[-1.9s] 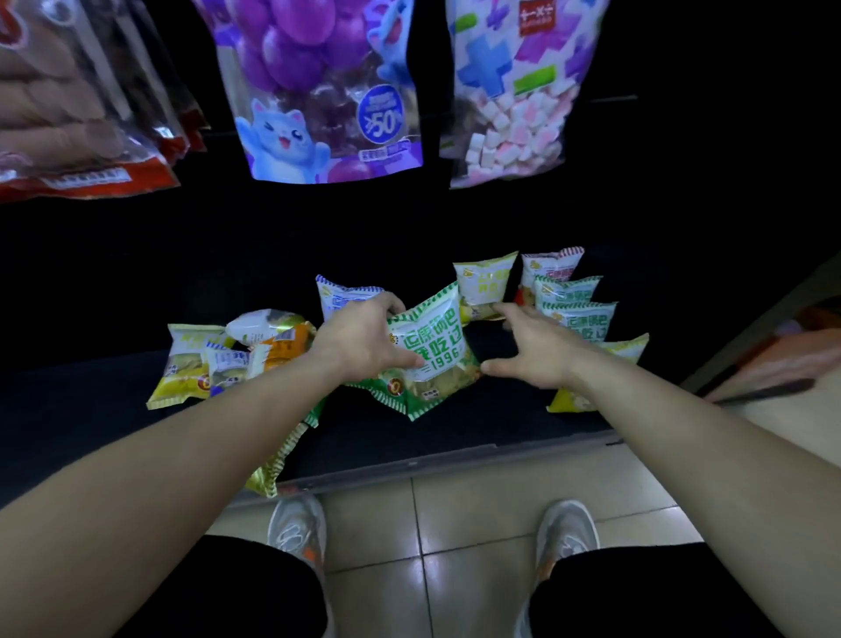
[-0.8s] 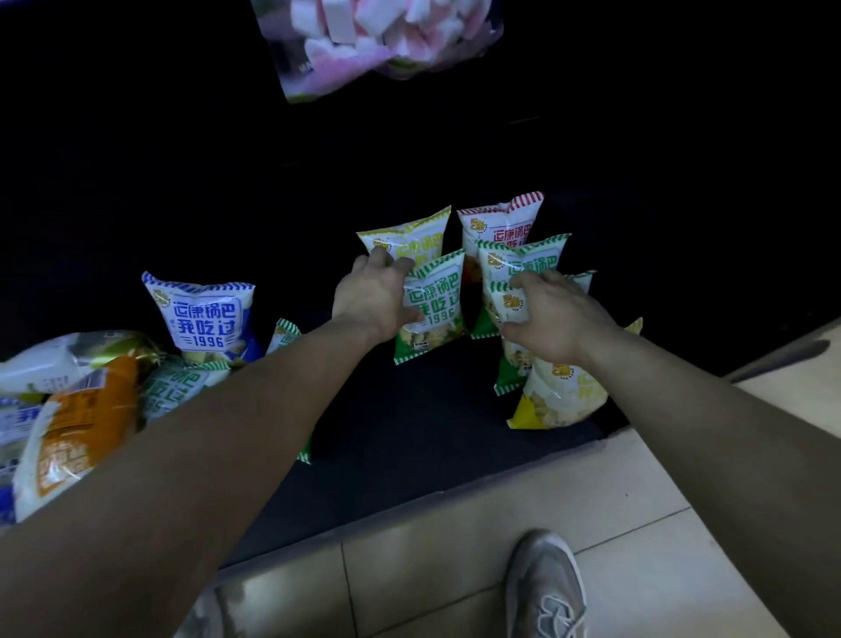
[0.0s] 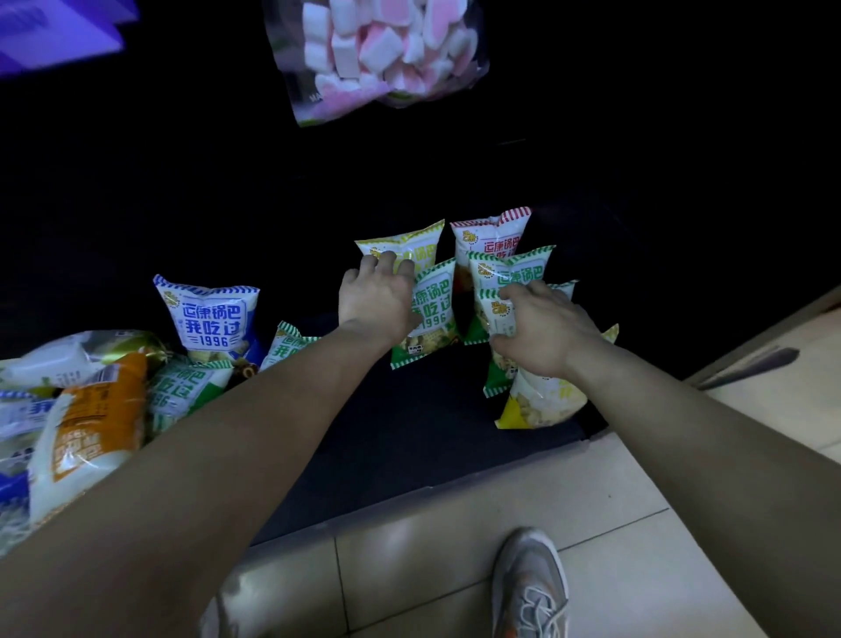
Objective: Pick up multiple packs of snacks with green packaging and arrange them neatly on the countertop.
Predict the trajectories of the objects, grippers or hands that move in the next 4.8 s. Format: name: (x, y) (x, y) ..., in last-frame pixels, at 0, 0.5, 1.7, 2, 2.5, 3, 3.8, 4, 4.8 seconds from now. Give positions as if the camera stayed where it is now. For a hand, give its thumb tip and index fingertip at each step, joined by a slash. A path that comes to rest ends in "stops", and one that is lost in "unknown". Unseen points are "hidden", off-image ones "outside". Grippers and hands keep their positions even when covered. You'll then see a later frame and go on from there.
green snack pack: (428, 313) (412, 300) stops
green snack pack: (286, 345) (286, 345) (269, 392) (257, 398) (239, 441) (202, 461) (396, 389) (425, 375) (445, 363)
left hand: (421, 316)/(403, 261) (232, 356)/(212, 282) (152, 429)/(145, 374) (149, 430)/(148, 376) (109, 441)/(115, 393) (146, 481)/(148, 355) (389, 385)/(362, 331) (423, 372)/(394, 328) (433, 354)/(385, 293)
right hand: (489, 336)/(502, 288) (375, 333)/(386, 259) (267, 401)/(308, 322) (277, 416)/(287, 359) (262, 452)/(258, 392) (249, 460)/(214, 374) (501, 385)/(515, 313) (527, 380)/(539, 325) (500, 387)/(508, 336)

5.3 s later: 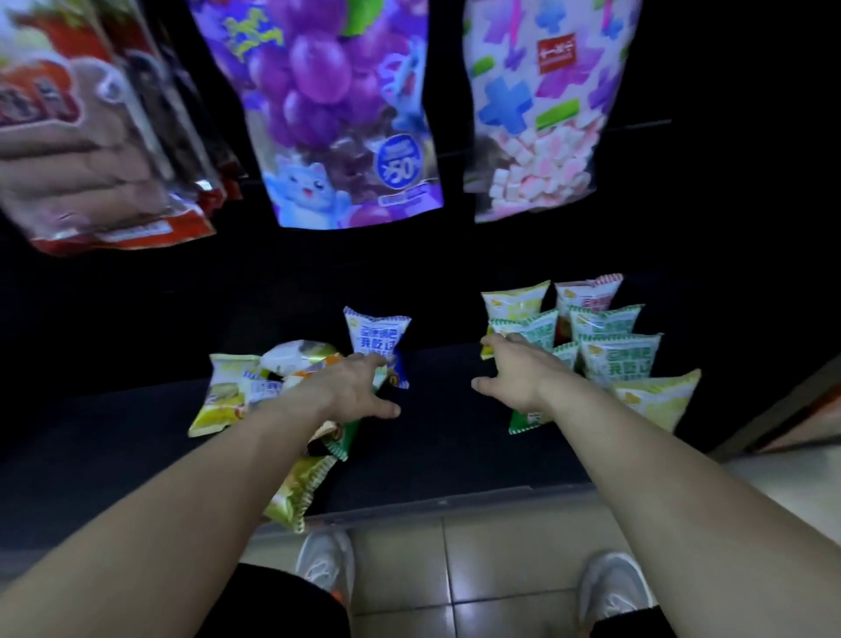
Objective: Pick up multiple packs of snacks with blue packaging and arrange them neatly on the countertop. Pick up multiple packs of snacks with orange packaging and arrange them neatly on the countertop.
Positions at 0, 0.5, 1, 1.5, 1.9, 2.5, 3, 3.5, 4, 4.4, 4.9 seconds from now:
blue snack pack: (377, 342) (377, 342) (371, 348) (398, 340) (463, 425) (538, 416) (556, 428) (569, 425) (571, 424) (570, 429) (538, 426)
left hand: (398, 408)/(383, 355) (306, 373)/(298, 338) (310, 384)/(303, 350) (317, 372)/(311, 336) (390, 404)/(384, 343) (540, 416)/(525, 369) (556, 429)/(534, 397) (564, 423)/(544, 392) (562, 424)/(541, 388) (560, 406)/(527, 356) (331, 430)/(317, 385)
right hand: (472, 377)/(482, 331) (381, 360)/(389, 327) (376, 357)/(388, 323) (404, 347)/(407, 304) (473, 426)/(471, 371) (551, 406)/(556, 353) (635, 401)/(640, 364) (631, 407)/(627, 375) (628, 412)/(627, 377) (595, 399)/(599, 364) (432, 405)/(436, 364)

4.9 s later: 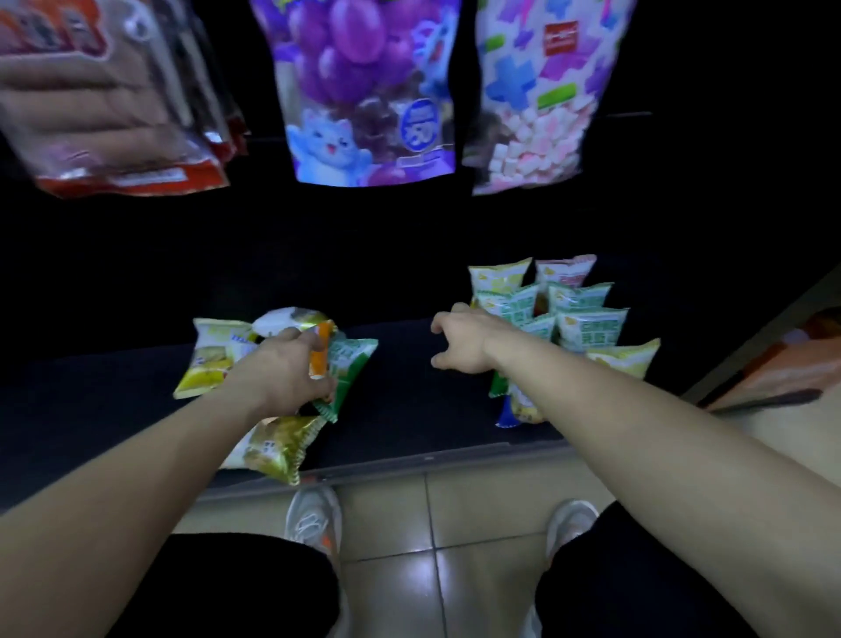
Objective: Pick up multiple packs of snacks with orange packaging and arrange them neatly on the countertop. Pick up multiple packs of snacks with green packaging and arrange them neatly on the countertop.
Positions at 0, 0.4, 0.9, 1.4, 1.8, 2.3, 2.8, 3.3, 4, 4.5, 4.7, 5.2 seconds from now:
orange snack pack: (318, 353) (318, 353) (287, 363) (329, 348) (319, 344) (360, 344) (438, 349) (424, 322) (431, 299) (440, 300) (440, 298) (433, 294)
left hand: (338, 380)/(320, 340) (248, 403)/(233, 365) (257, 381)/(240, 351) (261, 373)/(244, 341) (276, 367)/(259, 336) (312, 350)/(289, 296) (420, 358)/(415, 307) (419, 328)/(405, 285) (422, 300)/(412, 271) (428, 297)/(421, 268) (431, 295)/(416, 262) (286, 370)/(273, 343)
right hand: (431, 360)/(433, 324) (320, 377)/(328, 355) (297, 375)/(283, 349) (334, 323)/(341, 312) (320, 351)/(329, 311) (366, 349)/(361, 306) (442, 349)/(441, 306) (503, 281)/(512, 260) (502, 309)/(508, 298) (497, 316)/(502, 306) (487, 318)/(491, 303) (392, 337)/(394, 311)

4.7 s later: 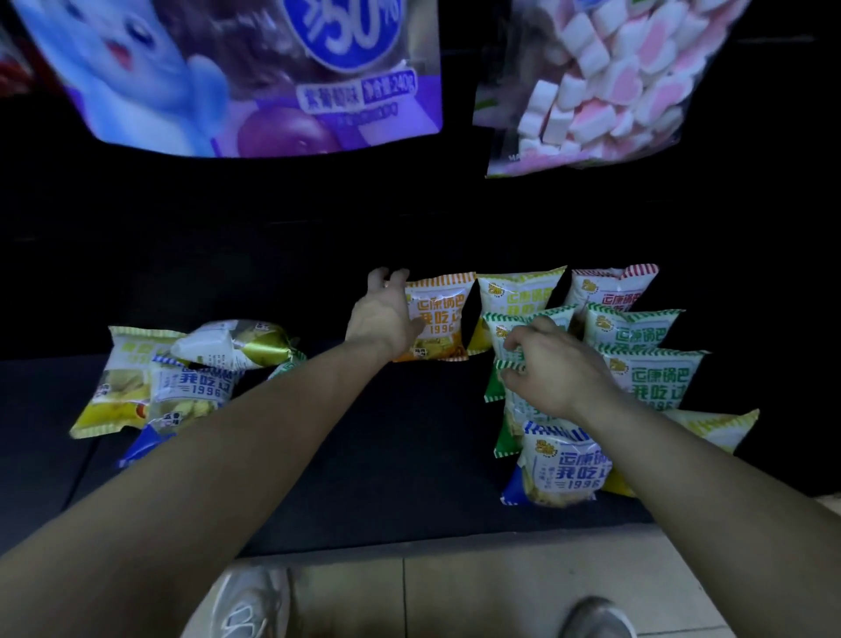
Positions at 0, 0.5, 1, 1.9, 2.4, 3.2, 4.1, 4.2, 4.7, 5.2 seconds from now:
green snack pack: (289, 363) (289, 363) (291, 410) (289, 421) (300, 407) (407, 457) (440, 374) (445, 373) (451, 367) (437, 360)
left hand: (421, 318)/(402, 268) (165, 458)/(160, 402) (120, 483)/(124, 415) (152, 463)/(156, 408) (138, 456)/(144, 397) (380, 505)/(380, 387) (438, 382)/(422, 328) (440, 380)/(426, 327) (443, 363)/(432, 316) (355, 408)/(348, 338)
right hand: (500, 364)/(507, 338) (342, 409)/(352, 360) (261, 445)/(299, 406) (264, 418)/(305, 415) (268, 411)/(305, 370) (391, 482)/(387, 391) (577, 402)/(587, 364) (570, 407)/(578, 367) (552, 419)/(558, 376) (459, 413)/(471, 359)

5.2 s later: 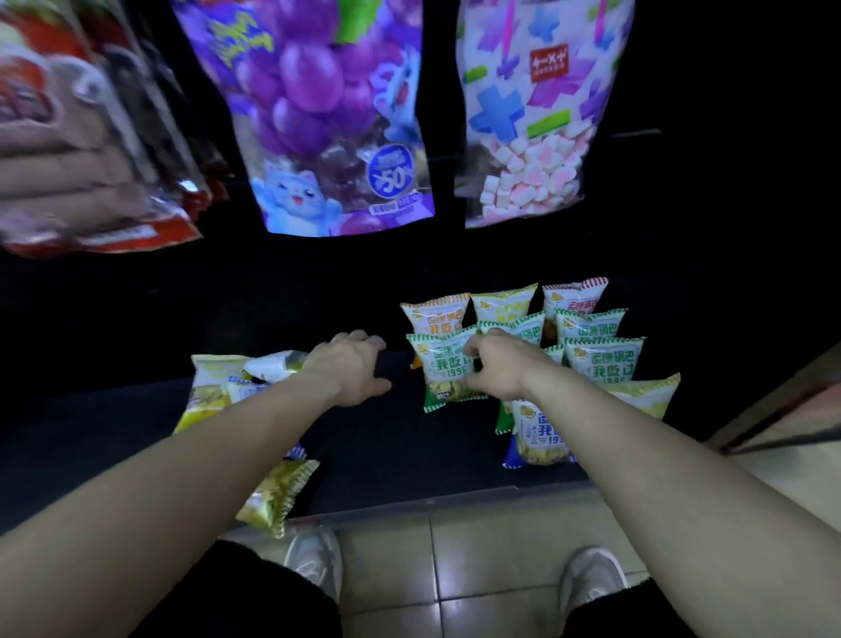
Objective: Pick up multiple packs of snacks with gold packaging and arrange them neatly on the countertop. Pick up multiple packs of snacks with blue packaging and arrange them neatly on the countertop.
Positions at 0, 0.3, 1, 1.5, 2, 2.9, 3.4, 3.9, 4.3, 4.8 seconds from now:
gold snack pack: (276, 493) (276, 493) (254, 495) (248, 498) (303, 440) (447, 403) (459, 404) (462, 404) (453, 396) (453, 396)
left hand: (391, 381)/(382, 339) (264, 466)/(255, 414) (167, 507)/(159, 463) (157, 504)/(145, 462) (225, 479)/(202, 407) (440, 418)/(426, 367) (451, 412)/(442, 361) (454, 403)/(443, 353) (334, 430)/(325, 377) (136, 505)/(129, 455)
right hand: (459, 377)/(466, 346) (380, 393)/(392, 361) (235, 499)/(274, 466) (234, 522)/(252, 466) (303, 478)/(310, 403) (506, 388)/(518, 355) (520, 396)/(532, 370) (510, 397)/(520, 368) (401, 411)/(409, 378) (263, 469)/(277, 430)

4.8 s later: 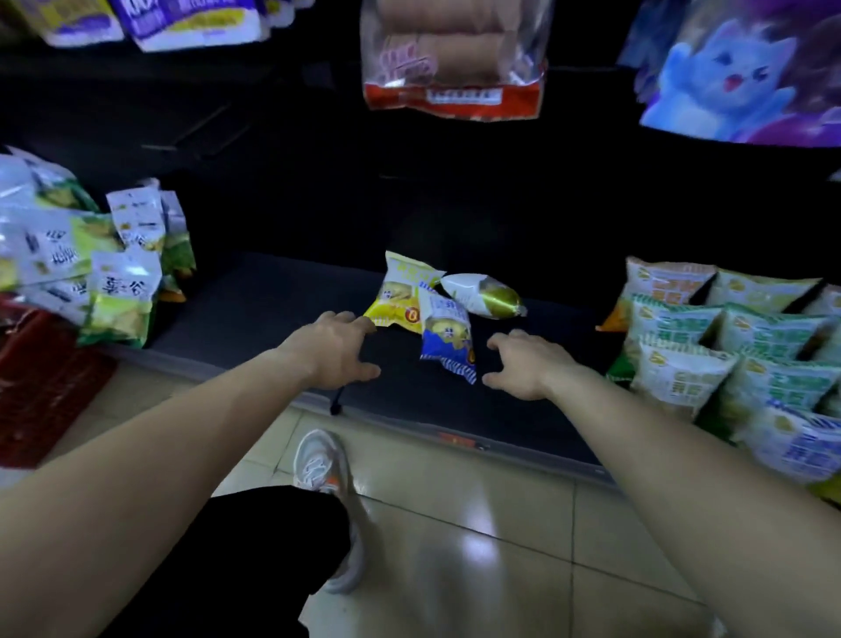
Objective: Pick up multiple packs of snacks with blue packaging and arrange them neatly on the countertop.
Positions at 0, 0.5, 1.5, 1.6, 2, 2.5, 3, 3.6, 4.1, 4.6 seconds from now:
blue snack pack: (447, 333) (435, 330) (429, 356) (444, 348) (551, 335) (653, 426) (680, 434) (688, 436) (688, 430) (696, 440)
left hand: (381, 369)/(372, 323) (398, 374)/(390, 341) (390, 357)/(378, 311) (408, 349)/(391, 296) (551, 352)/(537, 301) (666, 435)/(664, 370) (690, 442)/(686, 383) (694, 438)/(698, 385) (692, 430)/(700, 380) (704, 449)/(701, 382)
right hand: (480, 379)/(489, 347) (440, 332)/(442, 324) (429, 386)/(453, 345) (446, 383)/(466, 334) (556, 395)/(573, 315) (838, 437)/(831, 402) outside/(838, 404) outside (837, 453)/(826, 415) (818, 440)/(809, 404)

